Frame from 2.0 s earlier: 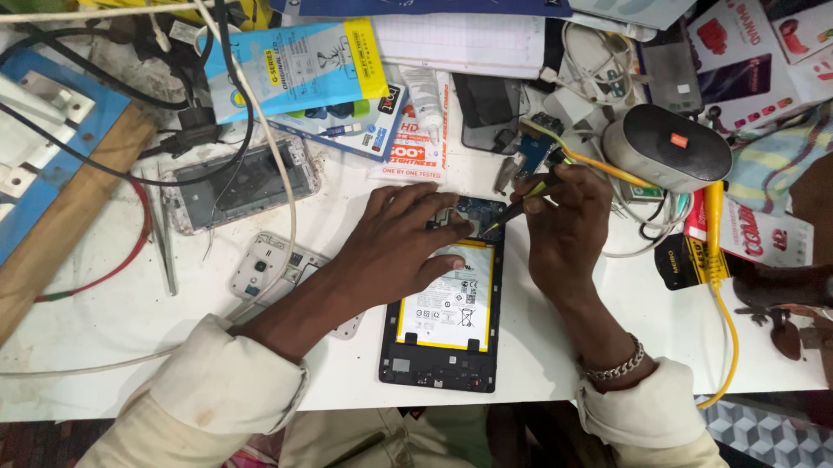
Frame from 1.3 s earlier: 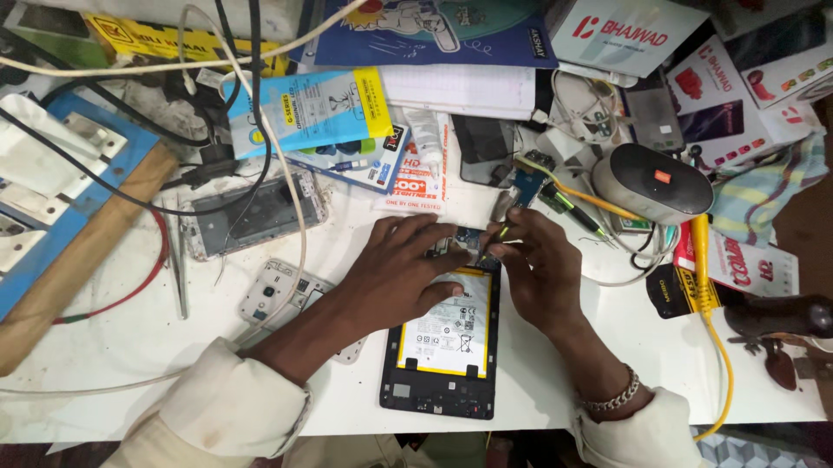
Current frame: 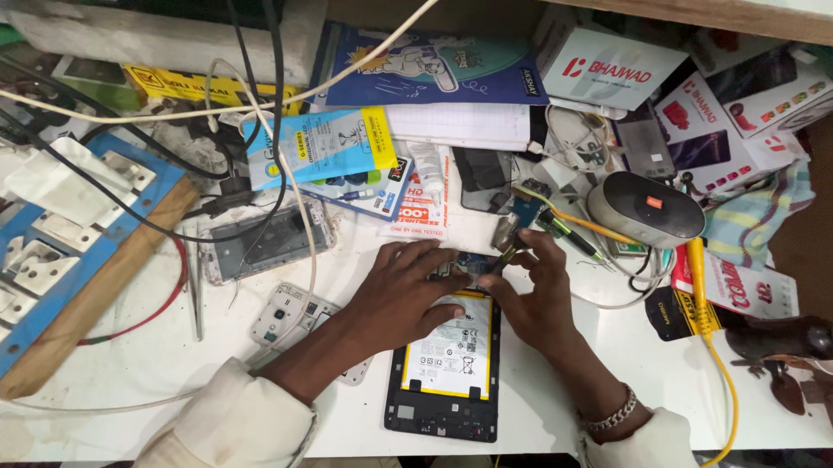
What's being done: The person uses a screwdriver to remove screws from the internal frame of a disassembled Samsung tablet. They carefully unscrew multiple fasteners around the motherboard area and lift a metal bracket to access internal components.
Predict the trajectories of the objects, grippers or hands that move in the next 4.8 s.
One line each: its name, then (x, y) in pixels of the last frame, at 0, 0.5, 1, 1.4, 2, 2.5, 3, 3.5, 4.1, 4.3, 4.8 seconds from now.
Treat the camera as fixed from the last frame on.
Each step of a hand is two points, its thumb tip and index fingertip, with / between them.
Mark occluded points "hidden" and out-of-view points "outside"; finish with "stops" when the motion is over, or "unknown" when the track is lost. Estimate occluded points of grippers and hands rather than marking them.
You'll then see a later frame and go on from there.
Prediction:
black and green precision screwdriver: (506, 257) (511, 253) (511, 254) (516, 249) (512, 252) (509, 249) (514, 249) (509, 253) (511, 250) (518, 252) (525, 246)
left hand: (457, 317)/(465, 281) (452, 306)/(448, 286) (449, 297)/(445, 284) (450, 297)/(451, 280) (450, 295)/(451, 279) (450, 295)/(448, 281) (449, 294)/(451, 281) (448, 295)/(448, 282) (448, 297)/(449, 282) (452, 293)/(451, 285) (471, 307)/(470, 288)
right hand: (486, 280)/(525, 236) (510, 268)/(522, 230) (517, 262)/(532, 229) (513, 259)/(539, 221) (508, 280)/(535, 237) (493, 276)/(532, 227) (498, 262)/(537, 221) (498, 283)/(530, 239) (498, 267)/(531, 218) (512, 263)/(538, 220) (521, 253)/(563, 210)

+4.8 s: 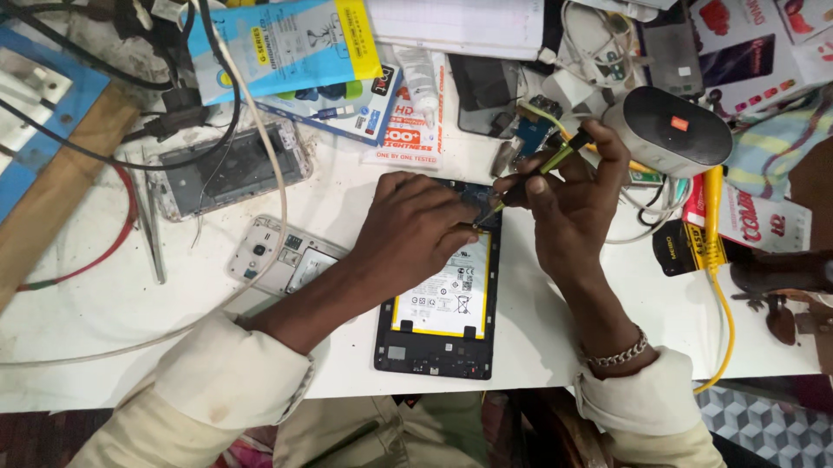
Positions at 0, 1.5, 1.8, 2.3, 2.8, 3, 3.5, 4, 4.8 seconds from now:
black and green precision screwdriver: (536, 173) (563, 161) (566, 159) (563, 158) (552, 164) (552, 162) (532, 161) (552, 165) (553, 160)
left hand: (471, 242)/(470, 220) (360, 186)/(382, 172) (364, 169)/(380, 158) (394, 188)/(408, 178) (410, 205)/(419, 193) (406, 212)/(419, 205) (400, 219)/(418, 216) (395, 220)/(415, 216) (406, 206)/(420, 204)
right hand: (532, 181)/(585, 130) (547, 164)/(605, 136) (548, 161)/(609, 132) (550, 161)/(608, 132) (536, 175)/(592, 139) (534, 168)/(590, 135) (523, 171)/(565, 131) (550, 177)/(602, 138) (542, 176)/(598, 146)

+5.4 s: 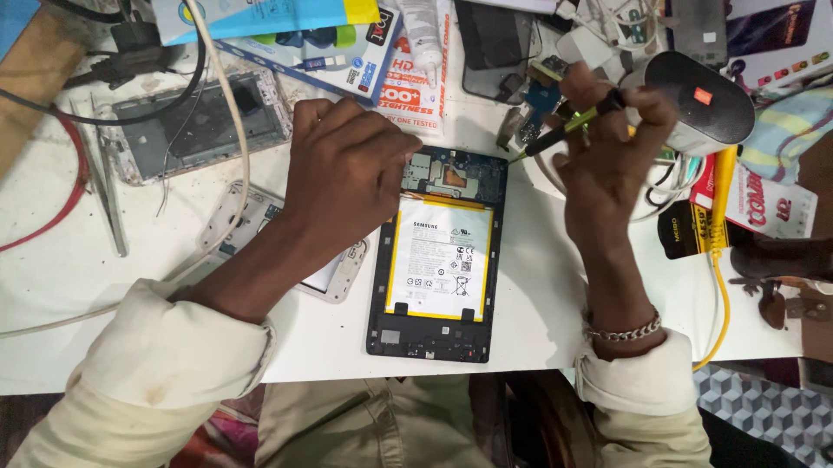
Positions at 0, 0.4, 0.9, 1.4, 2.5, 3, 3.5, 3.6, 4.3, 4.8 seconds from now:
black and green precision screwdriver: (566, 127) (572, 128) (579, 124) (538, 161) (541, 140) (527, 128) (521, 131) (522, 131) (521, 129) (491, 132)
left hand: (401, 151)/(413, 150) (403, 152)/(413, 149) (398, 151)/(411, 148) (460, 207)/(460, 188) (344, 126)/(364, 117) (439, 218)/(437, 169) (438, 222)/(430, 164) (439, 223)/(429, 167) stops
right hand: (552, 140)/(618, 110) (568, 150)/(626, 96) (561, 129)/(637, 101) (530, 159)/(607, 125) (515, 144)/(597, 122) (511, 135)/(578, 109) (502, 138)/(574, 106) (502, 137)/(575, 104) (503, 135)/(570, 105) (485, 152)/(517, 104)

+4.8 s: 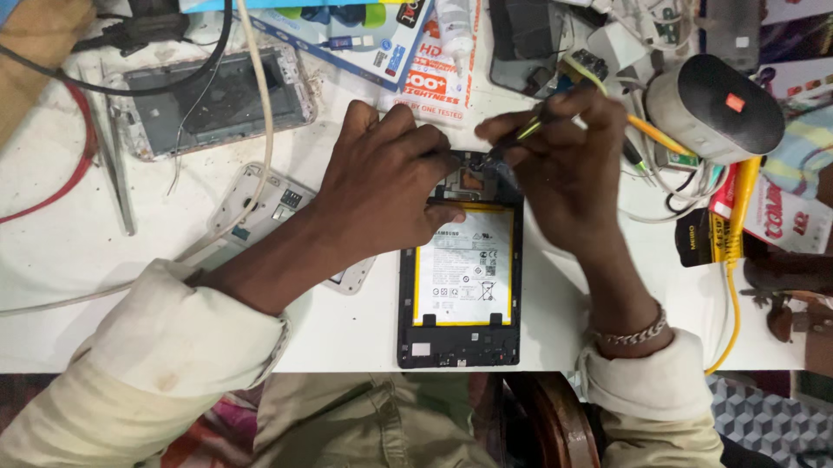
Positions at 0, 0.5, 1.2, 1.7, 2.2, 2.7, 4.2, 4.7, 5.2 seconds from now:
black and green precision screwdriver: (522, 135) (529, 127) (531, 141) (544, 147) (560, 137) (547, 140) (531, 142) (547, 148) (565, 144)
left hand: (456, 220)/(448, 171) (470, 217)/(455, 170) (466, 178)/(453, 168) (453, 170)/(455, 168) (459, 173)/(451, 164) (459, 173)/(454, 165) (455, 175)/(457, 167) (456, 175)/(452, 169) (465, 192)/(465, 163)
right hand: (512, 155)/(555, 109) (528, 152)/(583, 109) (502, 147)/(578, 115) (524, 158)/(595, 140) (536, 139)/(618, 121) (532, 146)/(606, 121) (532, 145)/(590, 122) (548, 144)/(601, 137) (572, 145)/(641, 122)

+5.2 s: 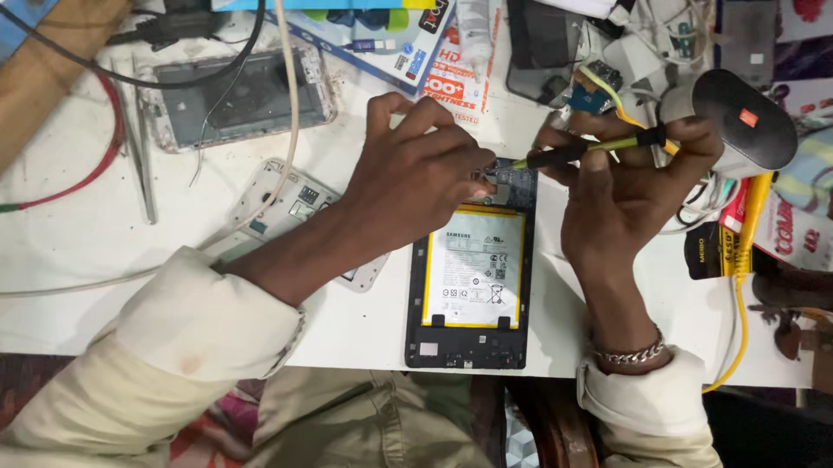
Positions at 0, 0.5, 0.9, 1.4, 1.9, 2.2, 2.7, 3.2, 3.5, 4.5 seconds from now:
black and green precision screwdriver: (583, 148) (573, 145) (551, 149) (545, 146) (527, 122) (525, 130) (534, 142) (533, 145) (520, 148) (530, 141)
left hand: (481, 192)/(482, 164) (416, 114)/(426, 120) (405, 123)/(419, 123) (465, 190)/(456, 163) (454, 201)/(474, 120) (457, 205)/(473, 80) (467, 194)/(479, 106) (436, 132)/(454, 126) (438, 129)/(457, 123) (440, 139)/(462, 140)
right hand: (591, 149)/(660, 128) (582, 142)/(648, 128) (559, 145)/(618, 136) (546, 148)/(606, 132) (523, 147)/(572, 103) (506, 137)/(578, 92) (521, 148)/(587, 120) (525, 147)/(580, 116) (493, 167)/(558, 121) (510, 142)/(578, 118)

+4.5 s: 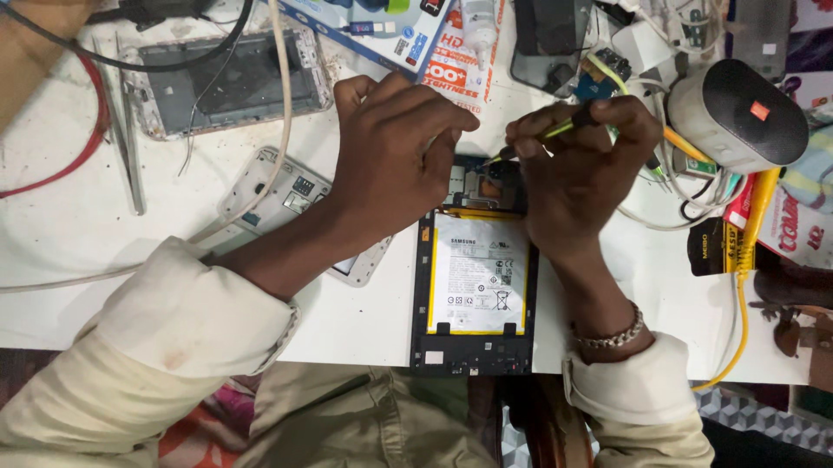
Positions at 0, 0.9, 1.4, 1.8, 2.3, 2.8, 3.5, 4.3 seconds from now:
black and green precision screwdriver: (541, 135) (541, 132) (576, 133) (588, 121) (568, 130) (517, 146) (497, 154) (524, 152)
left hand: (445, 130)/(469, 132) (442, 136)/(465, 134) (461, 170)/(468, 173) (430, 115)/(432, 113) (443, 155)/(459, 155) (423, 200)/(463, 159) (434, 191)/(440, 165) (448, 150)/(451, 142)
right hand: (519, 135)/(593, 112) (515, 140)/(599, 107) (551, 136)/(653, 119) (560, 129)/(666, 102) (542, 141)/(638, 104) (502, 164)/(575, 119) (483, 176)/(550, 139) (523, 164)/(583, 127)

